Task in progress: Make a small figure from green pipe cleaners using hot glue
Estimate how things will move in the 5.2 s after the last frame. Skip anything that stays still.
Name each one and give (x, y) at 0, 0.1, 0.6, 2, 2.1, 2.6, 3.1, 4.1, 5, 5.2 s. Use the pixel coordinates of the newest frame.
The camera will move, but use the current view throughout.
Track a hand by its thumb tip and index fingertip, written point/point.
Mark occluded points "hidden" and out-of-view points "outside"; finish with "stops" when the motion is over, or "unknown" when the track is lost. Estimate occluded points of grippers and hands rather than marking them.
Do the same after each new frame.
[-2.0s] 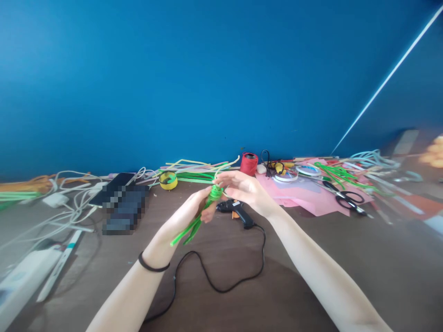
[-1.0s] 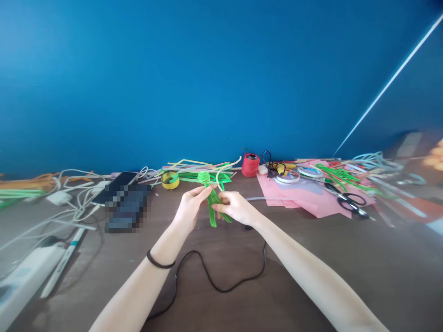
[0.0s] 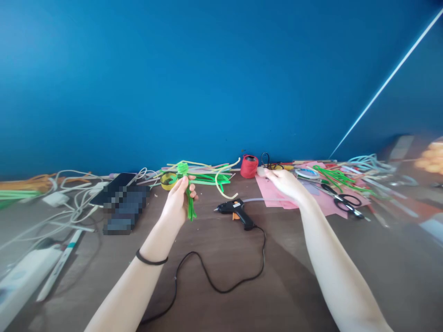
green pipe cleaner figure: (188, 192) (187, 192) (184, 191) (178, 192) (178, 192) (174, 181) (191, 193) (185, 194) (182, 193) (178, 195)
long pale yellow pipe cleaner: (217, 179) (217, 179) (217, 179) (237, 145) (235, 145) (210, 179) (219, 187) (225, 195) (225, 192) (225, 191)
left hand: (189, 174)/(193, 178) (188, 175)/(192, 178) (193, 185)/(194, 180) (191, 186)/(193, 182) (191, 185)/(192, 183) (195, 184)/(195, 176) (201, 200)/(203, 207) (192, 203)/(187, 211) (190, 201)/(185, 206) (189, 201)/(182, 193)
right hand: (265, 171)/(261, 180) (275, 173)/(272, 182) (256, 175)/(257, 181) (237, 154)/(233, 157) (240, 156)/(235, 158) (228, 181)/(225, 188) (242, 176)/(238, 183) (260, 189)/(260, 194) (262, 188)/(262, 192) (262, 186)/(261, 189)

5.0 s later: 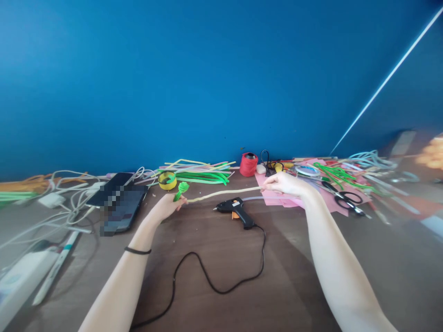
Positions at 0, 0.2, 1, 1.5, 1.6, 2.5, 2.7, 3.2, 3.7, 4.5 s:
long pale yellow pipe cleaner: (224, 192) (224, 190) (192, 172) (181, 169) (182, 167) (244, 169) (243, 181) (241, 187) (242, 175) (220, 166)
black-handled scissors: (345, 197) (345, 197) (345, 197) (345, 197) (345, 197) (345, 197) (345, 197) (345, 197) (345, 197) (349, 186)
left hand: (188, 201)/(184, 206) (187, 201)/(180, 193) (189, 180)/(195, 186) (181, 180)/(186, 172) (181, 181)/(186, 173) (227, 205)/(227, 218) (226, 205)/(227, 219) (220, 200)/(220, 213) (216, 194)/(216, 205) (204, 191)/(214, 188)
right hand: (261, 187)/(262, 191) (261, 185)/(261, 188) (245, 193)/(254, 200) (236, 219)/(242, 214) (238, 216)/(248, 215) (241, 165)/(239, 176) (248, 160)/(244, 171) (252, 160)/(247, 169) (261, 168)/(254, 172) (350, 184)/(352, 175)

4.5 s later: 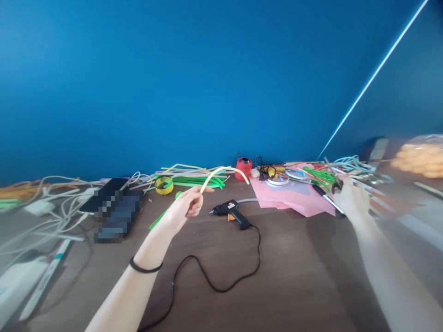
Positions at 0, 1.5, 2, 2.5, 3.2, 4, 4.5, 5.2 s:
long pale yellow pipe cleaner: (218, 171) (215, 180) (209, 188) (211, 187) (209, 188) (211, 185) (213, 185) (197, 179)
black-handled scissors: (334, 188) (220, 200) (219, 199) (220, 196) (219, 197) (219, 200) (213, 197) (216, 189)
left hand: (203, 195)/(212, 192) (203, 198)/(207, 205) (204, 200)/(210, 206) (203, 201)/(205, 209) (201, 200)/(200, 209) (204, 207)/(202, 218) (206, 194)/(207, 207) (207, 197)/(207, 210)
right hand: (334, 187)/(335, 178) (217, 205)/(216, 206) (217, 203)/(215, 204) (220, 199)/(217, 203) (220, 199)/(216, 204) (217, 206)/(216, 207) (214, 204)/(212, 204) (218, 190)/(217, 195)

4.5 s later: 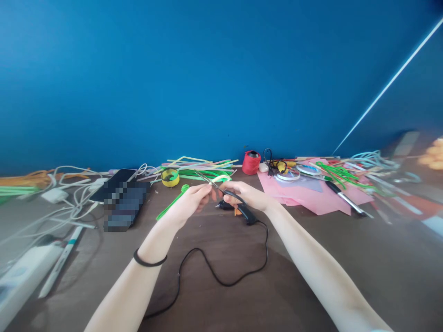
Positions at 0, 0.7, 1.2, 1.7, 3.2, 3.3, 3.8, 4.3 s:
green pipe cleaner figure: (172, 204) (172, 204) (172, 204) (172, 204) (172, 204) (172, 204) (173, 207) (184, 199)
long pale yellow pipe cleaner: (220, 178) (203, 171) (219, 199) stops
black-handled scissors: (223, 191) (228, 181) (264, 173) (278, 194) stops
short pale yellow pipe cleaner piece: hidden (201, 209) (192, 180) (194, 178) (219, 185) (219, 183) (219, 181) (217, 188)
left hand: (213, 187)/(214, 200) (214, 191)/(214, 204) (196, 184)/(202, 187) (198, 185)/(202, 189) (213, 194)/(213, 199) (208, 192)/(208, 198) (182, 183)/(185, 191) (189, 193)/(188, 194)
right hand: (221, 197)/(219, 198) (227, 183)/(225, 189) (261, 179)/(263, 175) unknown

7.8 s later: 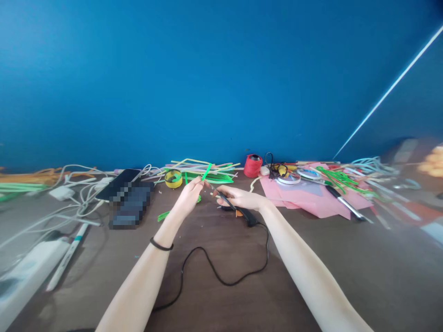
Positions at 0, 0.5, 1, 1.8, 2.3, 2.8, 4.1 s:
black-handled scissors: (221, 195) (225, 192) (224, 193) (239, 177) (241, 180) (236, 190) (227, 195)
long green pipe cleaner: (204, 178) (208, 181) (209, 182) (216, 190) (213, 173) (221, 178) (223, 177)
left hand: (202, 182)/(207, 188) (207, 185)/(210, 190) (208, 186)/(211, 193) (216, 193)/(213, 202) (202, 183)/(207, 189) (205, 189)/(209, 191) (209, 188)/(210, 194)
right hand: (217, 201)/(213, 198) (217, 197)/(213, 194) (215, 200)/(217, 198) (228, 177)/(231, 180) (231, 182)/(233, 186) (222, 196)/(227, 195) (213, 200)/(220, 200)

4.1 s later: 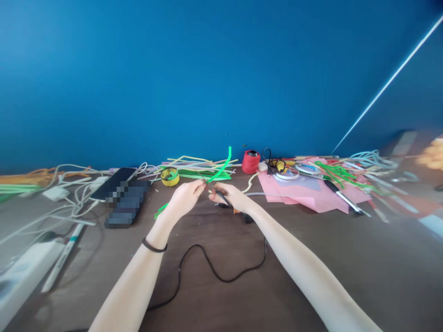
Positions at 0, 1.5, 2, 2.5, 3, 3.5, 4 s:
green pipe cleaner figure: (162, 209) (162, 209) (162, 209) (162, 209) (162, 209) (182, 204) (211, 195)
black-handled scissors: (219, 193) (243, 181) (276, 188) (285, 190) stops
long green pipe cleaner: (217, 174) (170, 188) stops
short green pipe cleaner piece: hidden (226, 186) (227, 187) (228, 189) (229, 192) (226, 176) (216, 184)
left hand: (204, 186)/(206, 192) (228, 188)/(230, 186) (217, 182)/(219, 185) (216, 178)/(218, 180) (196, 192)/(196, 186) (192, 197)/(189, 199) (217, 185)/(216, 186)
right hand: (209, 198)/(216, 198) (231, 189)/(229, 182) (273, 195)/(266, 188) (258, 169)/(254, 165) (235, 186)/(229, 191) (234, 179)/(227, 180) (223, 185)/(224, 189)

